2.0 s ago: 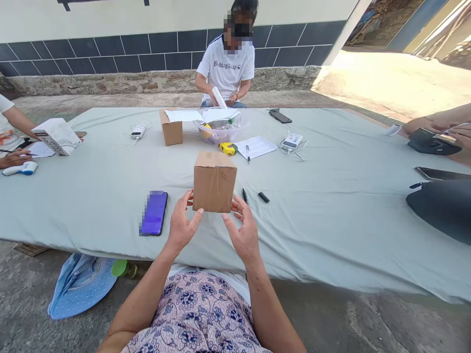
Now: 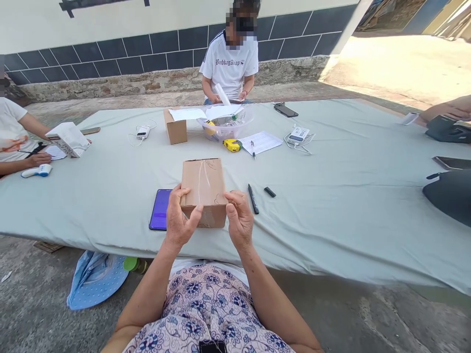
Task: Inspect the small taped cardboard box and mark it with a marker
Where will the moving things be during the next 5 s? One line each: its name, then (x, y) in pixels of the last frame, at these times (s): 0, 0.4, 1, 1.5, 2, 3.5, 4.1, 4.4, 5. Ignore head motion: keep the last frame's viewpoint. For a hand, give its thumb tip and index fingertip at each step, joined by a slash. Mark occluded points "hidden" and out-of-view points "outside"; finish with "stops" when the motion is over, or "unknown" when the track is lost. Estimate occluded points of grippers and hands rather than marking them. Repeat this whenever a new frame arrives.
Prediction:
small taped cardboard box with scribbles: (204, 191) (198, 191) (202, 192) (209, 183) (222, 186) (215, 197) (228, 196) (217, 201) (217, 209)
left hand: (199, 204)/(188, 191) (218, 211)/(186, 198) (214, 215)/(192, 194) (187, 199)/(175, 187) (186, 200)/(184, 195) (178, 200)/(182, 190) (200, 213)/(194, 202) (221, 221)/(183, 174) (202, 206)/(187, 187)
right hand: (229, 203)/(222, 195) (220, 212)/(214, 200) (219, 217)/(216, 203) (236, 210)/(240, 197) (258, 207)/(261, 194) (239, 235)/(256, 188) (255, 216)/(257, 192) (243, 224)/(235, 205) (250, 227)/(235, 216)

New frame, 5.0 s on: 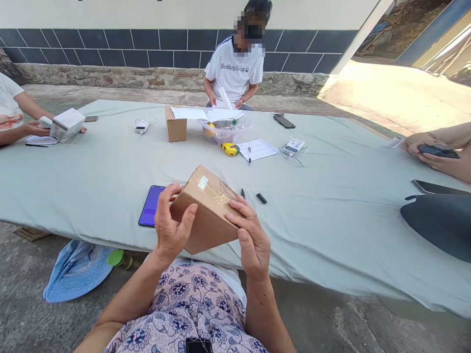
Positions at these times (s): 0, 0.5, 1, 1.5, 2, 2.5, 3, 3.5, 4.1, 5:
small taped cardboard box with scribbles: (208, 208) (215, 210) (219, 213) (218, 213) (212, 213) (206, 205) (213, 198) (217, 199) stops
left hand: (194, 204)/(181, 183) (186, 204)/(188, 195) (194, 212)/(192, 203) (217, 220)/(188, 206) (204, 211)/(183, 204) (196, 204)/(176, 180) (226, 232)/(199, 184) (216, 236)/(200, 185) (202, 214)/(202, 190) (226, 236)/(207, 192)
right hand: (239, 228)/(226, 216) (250, 230)/(235, 220) (260, 219)/(243, 210) (225, 218)/(243, 202) (229, 220)/(238, 201) (227, 221)/(232, 207) (221, 226)/(227, 217) (245, 216)/(245, 201) (239, 222)/(238, 208) (227, 222)/(231, 214)

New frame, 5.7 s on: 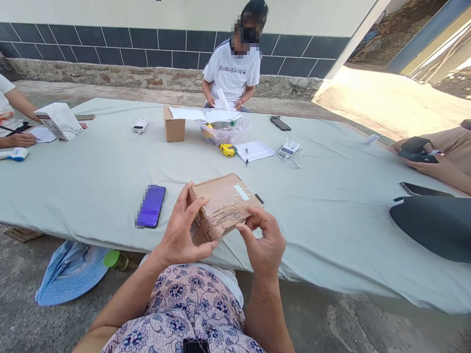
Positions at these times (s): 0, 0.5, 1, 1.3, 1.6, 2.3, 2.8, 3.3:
small taped cardboard box with scribbles: (221, 208) (219, 229) (211, 236) (209, 243) (206, 248) (206, 250) (207, 232) (193, 216)
left hand: (211, 238)/(208, 200) (196, 227)/(194, 189) (184, 213)/(190, 188) (182, 210)/(193, 190) (178, 207)/(192, 190) (178, 204)/(194, 190) (179, 201)/(181, 184) (152, 187)/(165, 186)
right hand: (237, 219)/(246, 208) (258, 219)/(257, 208) (256, 223)/(247, 216) (254, 229)/(249, 203) (248, 220)/(236, 206) (257, 209)/(247, 210) (243, 217)/(238, 195) (231, 229)/(223, 205)

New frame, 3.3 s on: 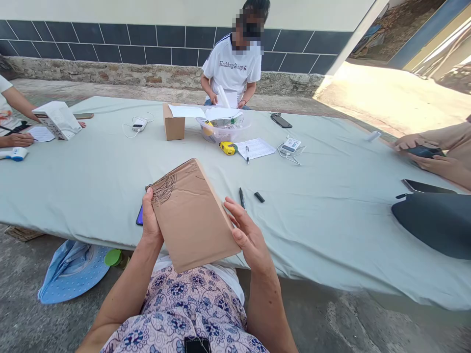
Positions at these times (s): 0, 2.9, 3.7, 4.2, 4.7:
small taped cardboard box with scribbles: (194, 215) (218, 211) (217, 201) stops
left hand: (152, 186)/(165, 185) (179, 192)/(193, 195) (177, 195)/(190, 196) (177, 195)/(188, 197) (174, 195)/(187, 200)
right hand: (232, 228)/(223, 204) (253, 217)/(259, 201) (214, 251)/(266, 195) (215, 251)/(265, 195) (222, 247)/(260, 193)

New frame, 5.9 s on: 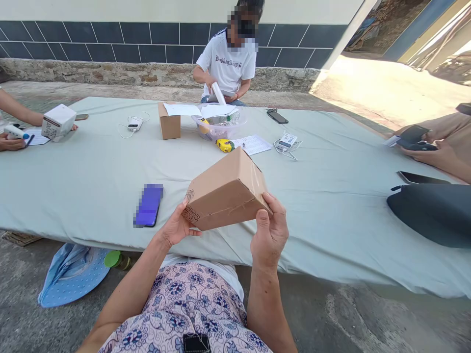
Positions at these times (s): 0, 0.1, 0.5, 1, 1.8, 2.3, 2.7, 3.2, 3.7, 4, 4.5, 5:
small taped cardboard box with scribbles: (227, 191) (227, 192) (219, 188) (203, 180) (209, 175) (213, 184) (217, 214) (206, 217) (221, 214) (218, 218) (218, 218) (230, 213)
left hand: (187, 199)/(199, 203) (188, 198)/(201, 204) (189, 196)/(213, 207) (180, 196)/(205, 198) (185, 198)/(183, 189) (185, 202)/(185, 190) (177, 218)/(181, 194) (175, 224)/(182, 199) (189, 229)/(215, 212) (204, 213)/(197, 175) (203, 206)/(191, 174) (222, 230)/(206, 183)
right hand: (261, 208)/(261, 194) (260, 207)/(264, 191) (229, 208)/(246, 186) (208, 220)/(219, 192) (227, 209)/(234, 192) (252, 209)/(250, 190) (271, 217)/(263, 190) (237, 237)/(232, 202) (247, 243)/(248, 190) (254, 216)/(235, 190) (234, 203)/(262, 184) (227, 207)/(275, 182)

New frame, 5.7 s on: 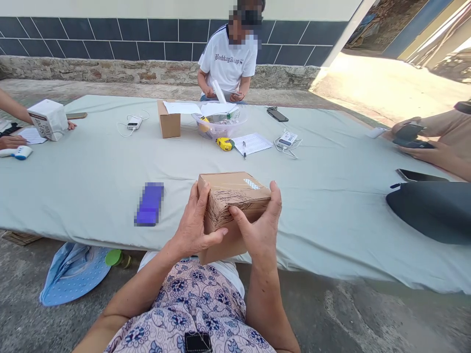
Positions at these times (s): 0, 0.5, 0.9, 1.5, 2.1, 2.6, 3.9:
small taped cardboard box with scribbles: (232, 212) (230, 212) (230, 213) (229, 212) (231, 208) (210, 201) (215, 201)
black marker: hidden hidden hidden hidden hidden (241, 202) (239, 221)
left hand: (223, 230)/(206, 182) (221, 232)/(205, 183) (220, 233)/(205, 185) (219, 232)/(203, 184) (224, 244)/(205, 187) (199, 212)/(178, 175) (204, 216)/(184, 175)
right hand: (230, 205)/(269, 182) (246, 202)/(259, 187) (255, 203)/(258, 189) (239, 204)/(256, 189) (228, 210)/(253, 190) (236, 199)/(237, 191) (233, 238)/(232, 221)

